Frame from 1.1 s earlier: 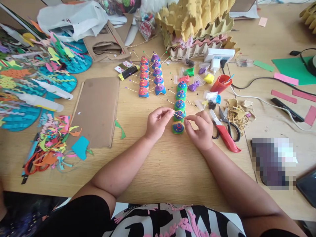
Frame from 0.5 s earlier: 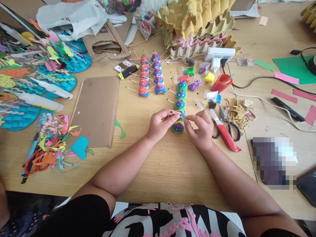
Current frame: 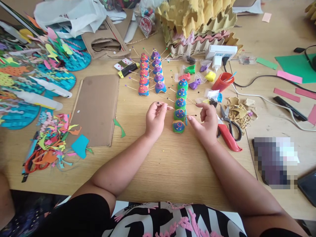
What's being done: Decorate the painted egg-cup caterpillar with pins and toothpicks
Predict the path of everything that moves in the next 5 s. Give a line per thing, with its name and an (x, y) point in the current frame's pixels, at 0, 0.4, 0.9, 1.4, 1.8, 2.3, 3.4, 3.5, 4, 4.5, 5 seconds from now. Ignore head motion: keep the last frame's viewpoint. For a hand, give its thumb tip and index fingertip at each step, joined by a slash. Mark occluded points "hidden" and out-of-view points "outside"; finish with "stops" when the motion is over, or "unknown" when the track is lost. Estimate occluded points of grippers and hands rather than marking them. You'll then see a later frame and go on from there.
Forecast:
left hand: (167, 102)/(165, 106) (169, 103)/(166, 106) (168, 108)/(168, 110) (169, 108)/(169, 111) stops
right hand: (186, 115)/(195, 106) (181, 119)/(186, 108) (181, 119)/(183, 110) stops

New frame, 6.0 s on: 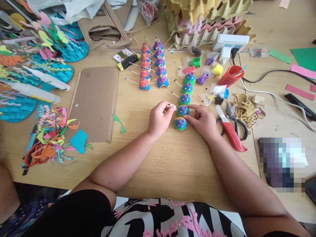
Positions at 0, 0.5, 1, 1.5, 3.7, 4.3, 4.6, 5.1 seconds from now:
left hand: (174, 106)/(173, 108) (174, 105)/(172, 108) (174, 107)/(174, 110) (175, 107)/(175, 111) (168, 108)/(165, 98) stops

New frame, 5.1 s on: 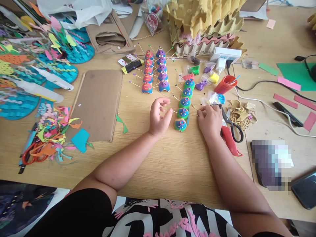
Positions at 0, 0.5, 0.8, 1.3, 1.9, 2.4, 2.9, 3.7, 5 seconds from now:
toothpick with black clay tip: (196, 107) (197, 109) (197, 111) (198, 111) (190, 114) (190, 114) (192, 114) (192, 114) (193, 120)
left hand: (170, 110)/(168, 102) (170, 110)/(169, 102) (170, 110)/(169, 103) (171, 110)/(170, 103) (188, 122)/(183, 107) (182, 117)/(182, 117) (182, 116)/(184, 116) (182, 115)/(183, 115) (187, 121)/(187, 121)
right hand: (200, 111)/(199, 112) (202, 114)/(201, 114) (203, 114)/(202, 114) (205, 112)/(203, 113) (195, 115)/(195, 115) (194, 118)/(192, 117) unknown

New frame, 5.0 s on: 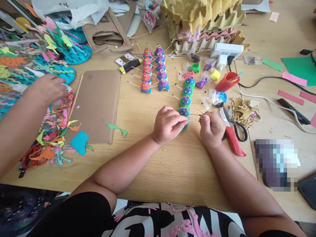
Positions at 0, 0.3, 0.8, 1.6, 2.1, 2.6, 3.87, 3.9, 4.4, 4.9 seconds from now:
toothpick with black clay tip: (194, 120) (194, 119) (192, 119) (191, 118) (192, 117) (191, 116) stops
left hand: (188, 121)/(188, 121) (188, 120)/(187, 120) (186, 119)/(186, 119) (186, 119)/(186, 119) (186, 118)/(186, 118) (185, 118)/(185, 118) stops
right hand: (202, 115)/(198, 123) (202, 116)/(198, 124) (199, 120)/(196, 122) (198, 120)/(195, 120) (200, 121)/(193, 118) (198, 118)/(194, 114) (201, 114)/(200, 112) (201, 114)/(200, 112) (201, 113)/(198, 110) (205, 111)/(203, 107)

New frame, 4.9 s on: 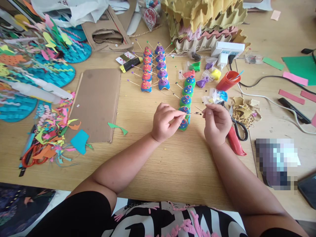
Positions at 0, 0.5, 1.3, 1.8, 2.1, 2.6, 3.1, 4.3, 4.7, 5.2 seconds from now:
left hand: (184, 115)/(185, 116) (186, 116)/(185, 116) (184, 115)/(184, 116) (184, 115)/(185, 117) (185, 116)/(186, 117) (186, 117)/(187, 118) (188, 119)/(187, 120) (182, 118)/(180, 110) (185, 118)/(182, 119) (185, 118)/(182, 118)
right hand: (206, 110)/(204, 105) (198, 115)/(195, 110) (214, 106)/(213, 99) (211, 110)/(209, 104) (195, 118)/(196, 113) (199, 117)/(197, 120) (201, 117)/(197, 120) (204, 115)/(202, 118) (199, 116)/(198, 119) (202, 114)/(200, 119)

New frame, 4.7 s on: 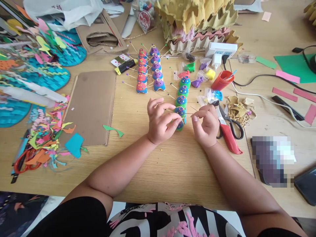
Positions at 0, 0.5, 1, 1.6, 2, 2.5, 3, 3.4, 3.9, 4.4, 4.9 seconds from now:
right hand: (193, 116)/(193, 119) (196, 114)/(195, 119) (198, 113)/(195, 118) (197, 113)/(194, 118) (191, 116)/(192, 120) (188, 119)/(189, 117) (189, 118)/(188, 116) (196, 118)/(189, 118) (195, 116)/(189, 119) (196, 115)/(186, 118) (198, 115)/(188, 119)

